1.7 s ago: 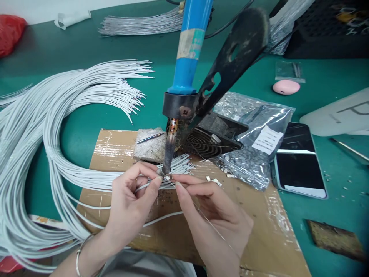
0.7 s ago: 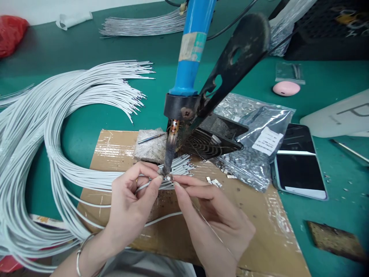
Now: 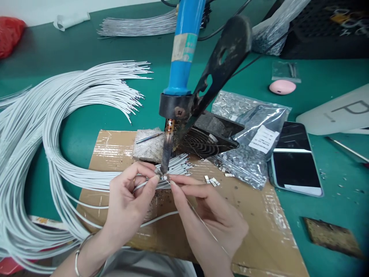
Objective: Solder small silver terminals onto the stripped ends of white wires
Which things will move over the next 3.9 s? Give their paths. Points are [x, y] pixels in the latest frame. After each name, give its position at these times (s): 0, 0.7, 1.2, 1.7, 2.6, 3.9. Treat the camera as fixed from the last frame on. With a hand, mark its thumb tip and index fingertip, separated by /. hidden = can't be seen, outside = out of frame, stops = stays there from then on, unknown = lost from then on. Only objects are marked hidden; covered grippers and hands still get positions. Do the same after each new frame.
white wire: [141, 185] [151, 233] [158, 235] stops
white wire: hidden hidden [141, 198] [152, 222] [145, 212] [146, 210]
thin solder wire: [206, 226] [262, 208] [273, 236] [269, 235] [210, 244] [215, 232]
small silver terminal: [165, 178] [178, 230] [180, 225] stops
left hand: [158, 174]/[158, 181] [162, 223]/[169, 231] [122, 201]/[128, 200] [174, 228]/[171, 234] [164, 206]/[158, 223] [164, 214]/[160, 225]
right hand: [174, 185]/[175, 194] [275, 198]/[241, 194] [245, 193]/[226, 186] [218, 185]/[218, 187] [168, 213]/[164, 208] [172, 214]/[168, 218]

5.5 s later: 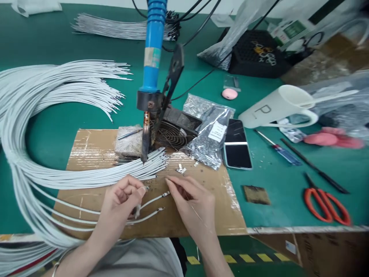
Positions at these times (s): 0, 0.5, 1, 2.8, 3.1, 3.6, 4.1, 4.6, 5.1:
white wire: [130, 193] [122, 201] [119, 213] [122, 202] [120, 206] [125, 209] [121, 202] [122, 203] [116, 198]
thin solder wire: [199, 216] hidden hidden hidden [176, 221] [179, 223] [176, 221] [175, 227] [189, 219]
red-handled scissors: [321, 200] [259, 228] [201, 254] [284, 182] stops
left hand: [147, 183]/[141, 194] [138, 192]/[140, 199] [133, 203]/[136, 212] [136, 189]/[132, 204] [133, 191]/[131, 206] [138, 194]/[136, 205] [137, 188]/[134, 198] [137, 189]/[133, 201] [133, 184]/[129, 194]

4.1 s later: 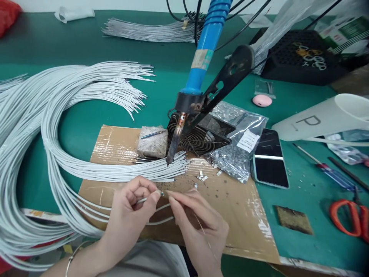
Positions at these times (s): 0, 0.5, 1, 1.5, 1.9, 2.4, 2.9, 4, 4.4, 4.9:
white wire: [143, 200] [144, 201] [138, 195] [141, 192] [143, 194] [143, 197] [144, 198] [145, 200] stops
thin solder wire: [203, 230] [202, 236] [215, 231] [225, 228] [227, 225] [233, 227] [226, 223] [206, 232] stops
small silver terminal: hidden hidden hidden hidden hidden [198, 184] [194, 185] [167, 195] stops
left hand: [160, 189]/[155, 198] [159, 189]/[155, 200] [156, 184]/[150, 193] [159, 181]/[155, 193] [163, 186]/[157, 195] [163, 185]/[159, 193] [166, 189]/[158, 196] [164, 190]/[156, 199] [164, 191]/[156, 201] [167, 196]/[158, 202]
right hand: [171, 199]/[165, 197] [169, 202]/[164, 196] [232, 194]/[208, 192] [197, 184]/[197, 188] [197, 182]/[196, 183] [200, 182]/[201, 185] [196, 185]/[197, 186] [171, 202]/[168, 195] stops

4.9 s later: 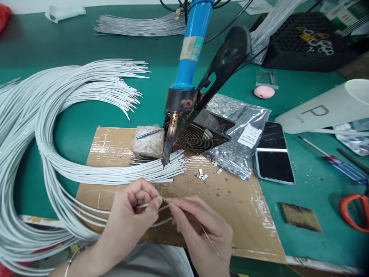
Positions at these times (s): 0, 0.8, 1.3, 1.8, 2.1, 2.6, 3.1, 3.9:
white wire: [143, 205] [141, 202] [142, 204] [142, 204] [143, 203] [142, 192] [143, 182] [145, 173]
thin solder wire: [208, 236] [215, 220] [208, 226] [204, 227] [203, 228] [217, 238] [200, 214] [203, 204]
small silver terminal: [165, 200] [185, 194] [165, 198] [163, 198] [164, 198] [165, 186] [165, 175] [168, 169]
left hand: [164, 199]/[155, 205] [163, 196]/[154, 203] [159, 196]/[154, 205] [161, 196]/[155, 204] [161, 195]/[156, 204] [160, 185]/[154, 192] [160, 174]/[155, 180] [163, 167]/[159, 171]
right hand: [170, 204]/[165, 200] [188, 196]/[182, 190] [168, 193]/[164, 190] [168, 195]/[164, 196] [170, 196]/[164, 194] [196, 192]/[189, 199] [177, 186]/[178, 196] [177, 174]/[179, 186]

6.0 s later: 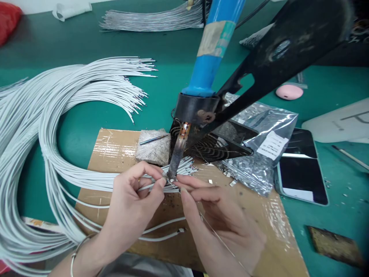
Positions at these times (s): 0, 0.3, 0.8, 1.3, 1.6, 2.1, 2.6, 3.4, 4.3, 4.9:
white wire: [146, 186] [147, 186] [147, 187] [146, 187] [146, 188] [146, 188] [146, 189] [145, 190] [145, 188] [145, 194]
left hand: [166, 179]/[163, 187] [167, 180]/[164, 186] [166, 179]/[163, 187] [165, 180]/[162, 188] [168, 182]/[163, 188] [168, 184]/[164, 189] [167, 182]/[164, 190] [164, 180]/[162, 190] [165, 181]/[163, 189] [166, 187]/[160, 195]
right hand: [182, 192]/[185, 202] [182, 190]/[186, 202] [181, 191]/[185, 202] [180, 191]/[183, 200] [181, 191]/[183, 200] [180, 190]/[183, 199] [179, 190]/[181, 196] [179, 190]/[180, 196] [180, 190]/[179, 196] [214, 195]/[213, 197]

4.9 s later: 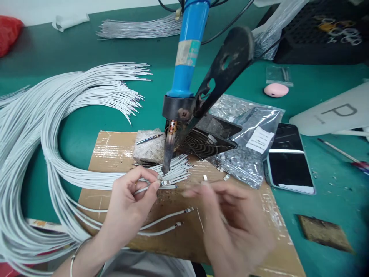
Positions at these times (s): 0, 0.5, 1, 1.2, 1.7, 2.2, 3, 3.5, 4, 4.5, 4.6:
white wire: [156, 233] [157, 242] hidden hidden hidden hidden hidden hidden hidden hidden hidden
white wire: [165, 217] [175, 219] hidden hidden hidden hidden hidden hidden hidden hidden hidden
white wire: [142, 189] [159, 229] hidden hidden hidden hidden hidden hidden hidden hidden hidden
white wire: hidden hidden hidden hidden hidden hidden [155, 190] [161, 248] [147, 211] [149, 214] [149, 213]
thin solder wire: [201, 221] hidden hidden hidden [208, 222] [200, 240] [237, 232] [253, 229] [261, 240] [218, 240] [217, 243]
brown cleaning sponge: [325, 232] [325, 232] [262, 207] [185, 181] [163, 185] [163, 184] [331, 224] stops
small silver terminal: [179, 224] [182, 251] hidden hidden hidden hidden hidden hidden hidden hidden hidden
small silver terminal: [165, 182] [179, 227] hidden hidden hidden hidden hidden hidden hidden hidden hidden
small silver terminal: hidden hidden hidden hidden hidden hidden hidden [206, 184] [211, 192] [178, 204] [176, 203]
left hand: [163, 182]/[157, 189] [161, 239]/[166, 247] [144, 258]/[149, 259] [150, 189]/[150, 175] [154, 186]/[161, 178] [152, 186]/[162, 178] [120, 192]/[129, 196] [160, 246]/[166, 249] [162, 200]/[160, 206] [165, 208]/[164, 219] [164, 206]/[164, 219]

